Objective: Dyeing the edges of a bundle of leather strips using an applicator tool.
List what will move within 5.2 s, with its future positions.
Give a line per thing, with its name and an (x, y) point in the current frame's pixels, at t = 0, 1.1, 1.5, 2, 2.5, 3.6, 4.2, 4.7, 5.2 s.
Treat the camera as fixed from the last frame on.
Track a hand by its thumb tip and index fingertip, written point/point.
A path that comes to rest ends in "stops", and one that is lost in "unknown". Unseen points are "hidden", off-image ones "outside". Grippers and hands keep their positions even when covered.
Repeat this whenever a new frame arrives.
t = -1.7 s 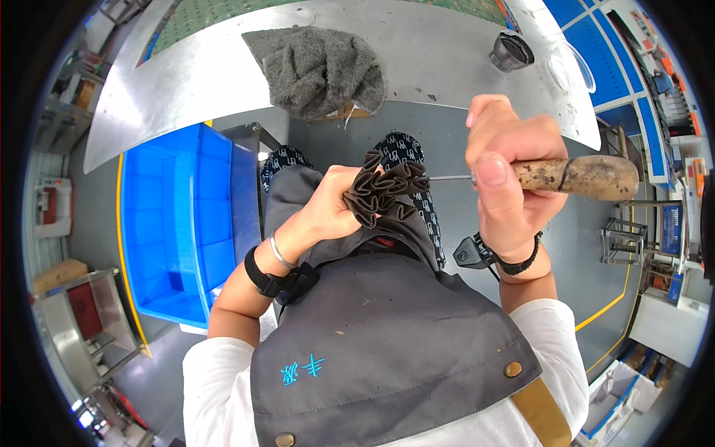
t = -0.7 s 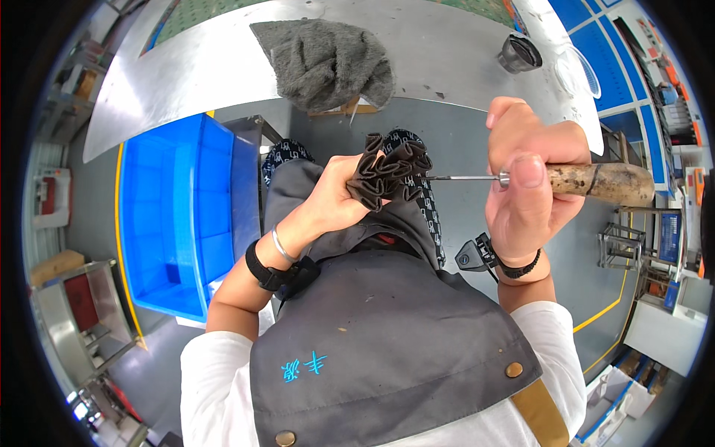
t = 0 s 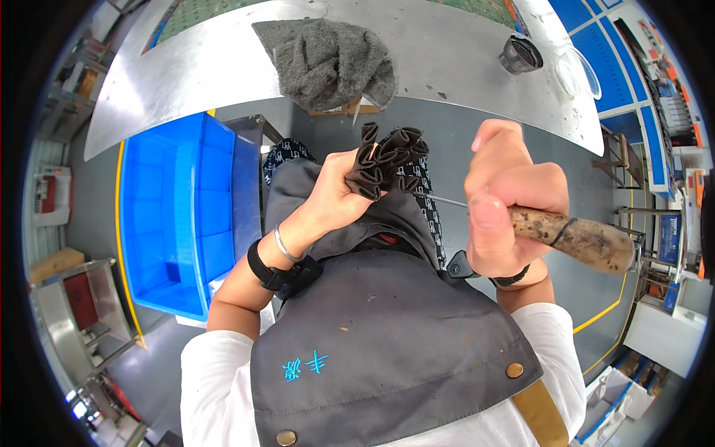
bundle of dark brown leather strips: (384, 165) (338, 159) (343, 162) (338, 152) (345, 136) (363, 158) (369, 157) (349, 139) (307, 126)
wooden-handled metal applicator tool: (531, 223) (598, 89) (566, 60) (571, 69) (592, 97) (521, 161) (526, 195) (527, 165) (379, 162)
left hand: (383, 184)/(387, 171) (376, 188)/(368, 159) (367, 185)/(369, 170) (363, 189)/(368, 162) (366, 182)/(369, 149) (373, 172)/(371, 153) (378, 169)/(372, 154) (371, 166)/(361, 151) (342, 156)/(335, 142)
right hand: (466, 207)/(492, 201) (586, 68)/(578, 74) (546, 45)/(547, 55) (552, 50)/(551, 59) (591, 82)/(581, 82) (454, 141)/(484, 144) (446, 170)/(469, 182) (487, 174)/(491, 150) (321, 166)/(348, 155)

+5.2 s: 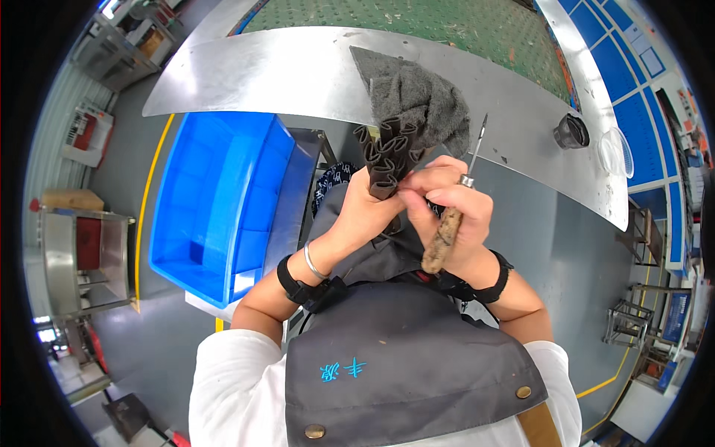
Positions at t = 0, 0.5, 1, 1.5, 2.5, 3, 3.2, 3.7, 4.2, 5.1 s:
bundle of dark brown leather strips: (387, 156) (368, 155) (380, 149) (388, 155) (391, 181) (405, 170) (390, 171) (383, 170) (384, 171) (415, 174)
wooden-handled metal applicator tool: (456, 206) (432, 191) (458, 176) (475, 173) (567, 187) (626, 179) (629, 167) (607, 137) (612, 143) (584, 196)
left hand: (411, 191)/(408, 178) (404, 187)/(404, 177) (412, 186)/(411, 160) (418, 195)/(418, 162) (420, 186)/(415, 186) (425, 185)/(423, 187) (414, 186)/(417, 185) (418, 184)/(410, 185) (419, 186)/(411, 189) (428, 191)/(426, 194)
right hand: (403, 196)/(437, 193) (377, 184)/(419, 172) (406, 172)/(450, 157) (425, 162)/(472, 149) (561, 171)/(553, 147) (625, 162)/(617, 154) (621, 146)/(616, 151) (592, 124)/(591, 134) (595, 127)/(594, 137) (580, 179)/(574, 180)

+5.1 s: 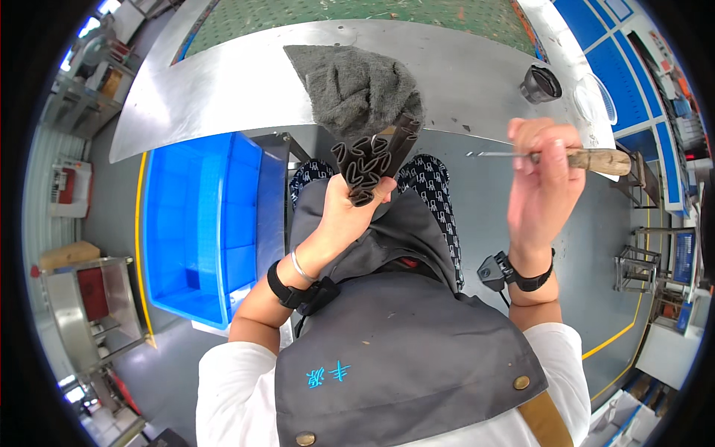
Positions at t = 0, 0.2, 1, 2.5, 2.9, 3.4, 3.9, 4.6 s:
bundle of dark brown leather strips: (371, 163) (371, 165) (384, 167) (390, 169) (391, 169) (391, 170) (397, 172) (399, 178)
wooden-handled metal applicator tool: (559, 158) (516, 165) (502, 158) (500, 186) (497, 189) (507, 202) (495, 188) (501, 198)
left hand: (388, 179)/(387, 182) (392, 182)/(389, 184) (397, 191)/(393, 182) (399, 189)/(395, 174) (399, 189)/(396, 173) (400, 189)/(397, 169) (397, 194)/(401, 172) (397, 195)/(404, 169)
right hand: (550, 138)/(544, 141) (477, 158)/(485, 159) (446, 155)/(453, 158) (444, 176)/(461, 181) (432, 181)/(452, 186) (446, 196)/(464, 196) (439, 184)/(457, 182) (431, 186)/(454, 186)

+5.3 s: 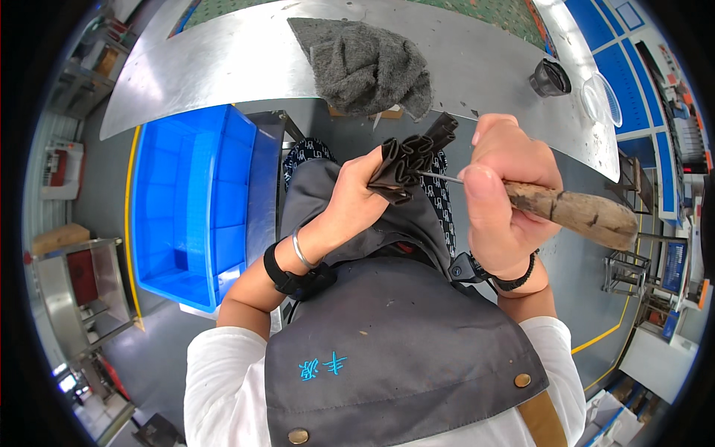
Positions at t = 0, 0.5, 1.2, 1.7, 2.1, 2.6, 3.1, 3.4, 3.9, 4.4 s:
bundle of dark brown leather strips: (404, 165) (407, 164) (413, 170) (416, 174) (407, 153) (589, 196) (580, 259) (615, 272) (591, 332) (530, 321)
wooden-handled metal applicator tool: (527, 198) (538, 184) (544, 177) (543, 175) (569, 186) (557, 243) (562, 258) (612, 271) (642, 382) (637, 339)
left hand: (400, 178)/(412, 152) (402, 181)/(413, 153) (410, 182)/(417, 161) (410, 188)/(413, 169) (413, 175)/(413, 157) (585, 232)/(585, 202) (563, 301)/(599, 228) (429, 242)/(439, 254) (360, 279)/(444, 199) (237, 215)/(328, 109)
right hand: (454, 175)/(475, 174) (475, 160)/(498, 164) (481, 155)/(505, 159) (469, 151)/(495, 154) (530, 165)/(534, 158) (547, 257)/(562, 200) (548, 229)/(563, 218) (597, 243)/(617, 240) (648, 395)/(656, 372) (649, 325)/(651, 315)

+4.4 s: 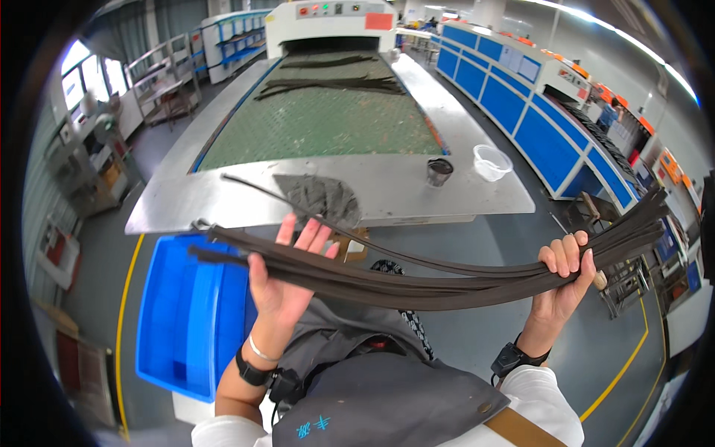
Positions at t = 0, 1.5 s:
bundle of dark brown leather strips: (441, 288) (337, 264)
left hand: (252, 256)/(297, 214) (350, 307)/(353, 264)
right hand: (590, 250)/(586, 243) (340, 298)/(341, 266)

